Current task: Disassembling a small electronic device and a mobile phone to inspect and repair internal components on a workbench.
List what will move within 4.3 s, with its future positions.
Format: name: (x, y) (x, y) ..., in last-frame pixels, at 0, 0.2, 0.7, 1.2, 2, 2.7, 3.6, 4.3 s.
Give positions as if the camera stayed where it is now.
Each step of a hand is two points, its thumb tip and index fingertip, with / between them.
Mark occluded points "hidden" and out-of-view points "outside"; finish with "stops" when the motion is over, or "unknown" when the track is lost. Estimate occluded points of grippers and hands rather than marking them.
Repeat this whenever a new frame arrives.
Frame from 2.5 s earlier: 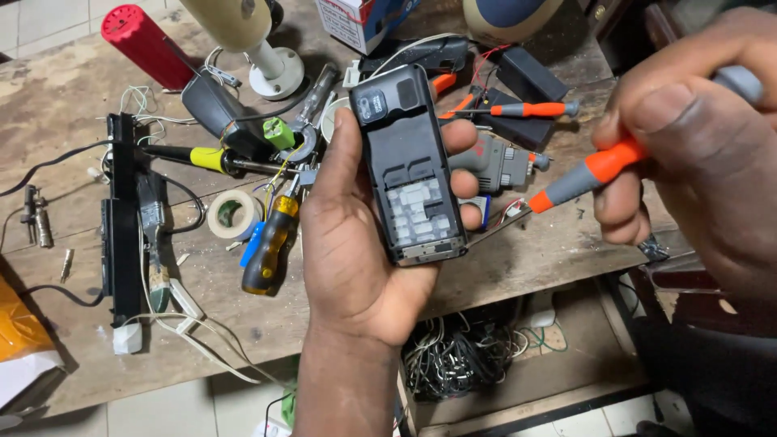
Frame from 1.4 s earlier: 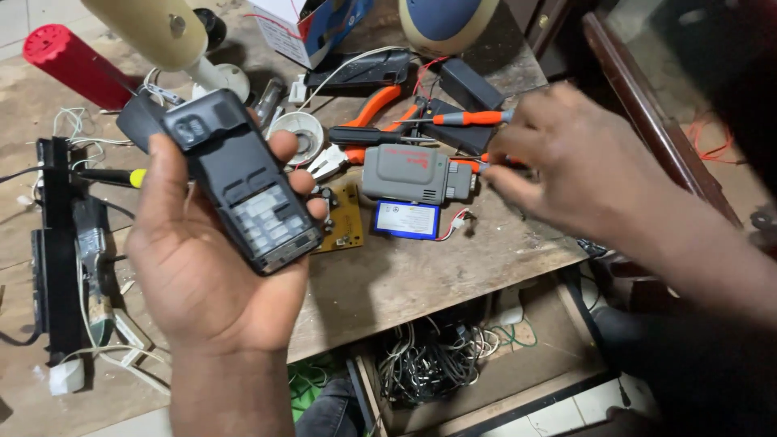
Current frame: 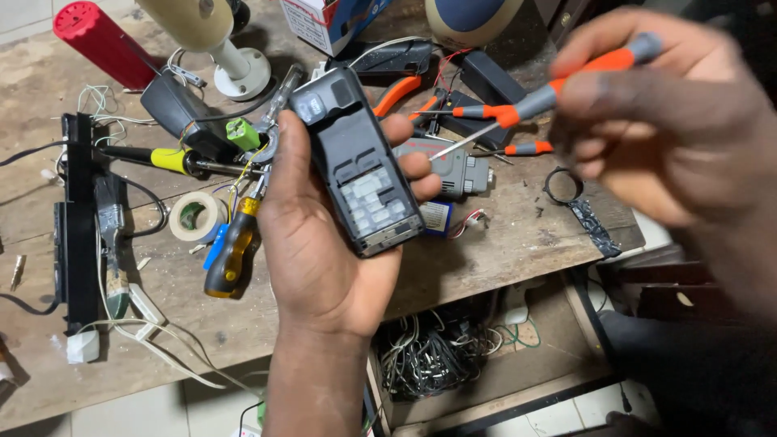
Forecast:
black mobile phone: (357, 161) (340, 161) (337, 152) (336, 163) (315, 159) (338, 161) (351, 164) (366, 163)
orange and grey precision screwdriver: (540, 100) (561, 127) (534, 201) (484, 198) (460, 220) (524, 104) (436, 152) (442, 148)
left hand: (282, 122)/(373, 110) (271, 119)/(362, 109) (261, 113)/(353, 87) (276, 112)/(369, 102) (251, 109)/(350, 99) (266, 115)/(373, 94) (279, 120)/(378, 100) (285, 121)/(392, 96)
right hand: (566, 92)/(556, 81) (521, 113)/(515, 113) (452, 223)/(483, 240) (437, 210)/(457, 189) (427, 236)/(442, 227) (509, 98)/(502, 116) (373, 204)/(383, 141) (381, 198)/(382, 136)

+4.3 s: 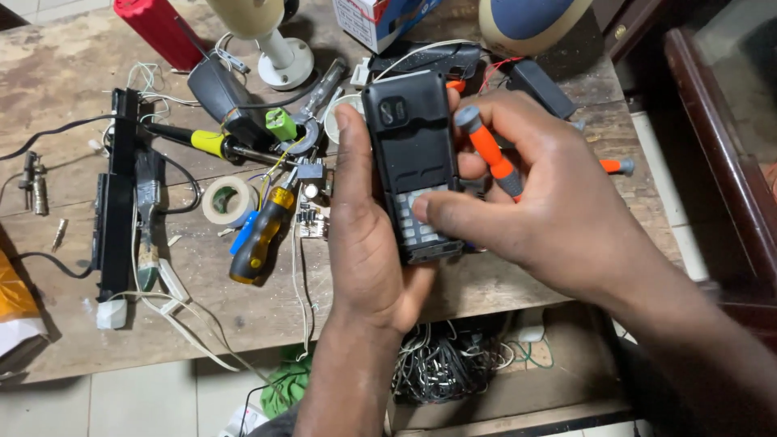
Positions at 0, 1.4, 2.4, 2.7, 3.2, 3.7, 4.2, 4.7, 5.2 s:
black mobile phone: hidden (351, 178) (408, 205) (431, 156) (150, 187) (162, 180) (191, 240) stops
orange and grey precision screwdriver: (492, 155) (469, 153) (502, 152) (536, 100) (503, 126) (516, 142) (526, 151) (516, 165) (505, 166)
brown circuit board with capacitors: (318, 211) (318, 211) (318, 211) (318, 211) (318, 211) (318, 211) (363, 215) (361, 234) (361, 234)
left hand: (340, 114)/(451, 98) (333, 114)/(441, 98) (383, 128)/(466, 143) (455, 151)/(463, 124) (154, 158)/(149, 145) (208, 165)/(166, 143) (317, 198)/(337, 159) (307, 142)/(261, 112) (286, 149)/(276, 136)
right hand: (425, 202)/(432, 138) (410, 225)/(428, 142) (441, 177)/(451, 149) (490, 121)/(475, 102) (477, 158)/(466, 157) (489, 156)/(502, 134) (505, 163)/(513, 140) (494, 174)/(500, 150) (490, 179)/(492, 153)

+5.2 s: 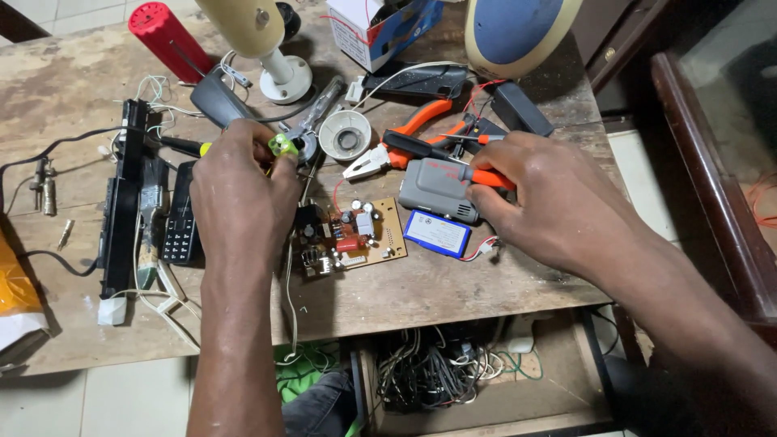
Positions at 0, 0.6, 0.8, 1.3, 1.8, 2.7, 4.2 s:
orange and grey precision screwdriver: (488, 177) (518, 151) (572, 118) (568, 115) (587, 96) (541, 128) (532, 152)
black power adapter: (222, 102) (231, 109) (231, 110) (237, 106) (238, 104) (261, 101) (261, 101)
black battery box with red wires: (522, 109) (522, 109) (522, 109) (520, 108) (546, 114) hidden (562, 87)
left hand: (283, 156)/(274, 143) (232, 145)/(210, 122) (237, 154)/(211, 127) (253, 119)/(256, 147) (257, 132)/(257, 141) (304, 141)/(295, 119) (453, 179)/(467, 140)
right hand: (472, 189)/(477, 165) (504, 161)/(510, 160) (552, 128)/(558, 124) (527, 121)/(561, 103) (570, 108)/(593, 124) (510, 158)/(518, 121) (487, 174)/(494, 188)

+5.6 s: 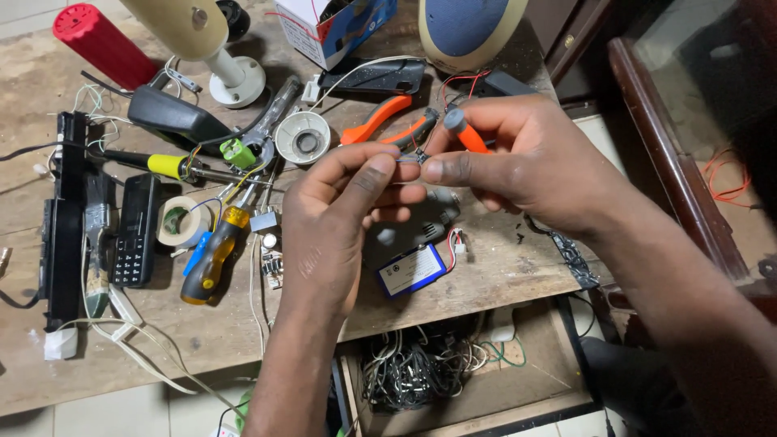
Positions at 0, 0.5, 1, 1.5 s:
orange and grey precision screwdriver: (470, 137) (479, 120) (467, 129) (463, 133)
tiny black circuit module: (413, 159) (433, 144) (411, 152) (405, 159)
left hand: (385, 160)/(396, 153) (367, 153)/(379, 158) (404, 167)/(401, 157) (395, 162)/(399, 141)
right hand: (421, 171)/(431, 168) (433, 154)/(435, 141) (421, 172)/(424, 145) (426, 168)/(418, 140)

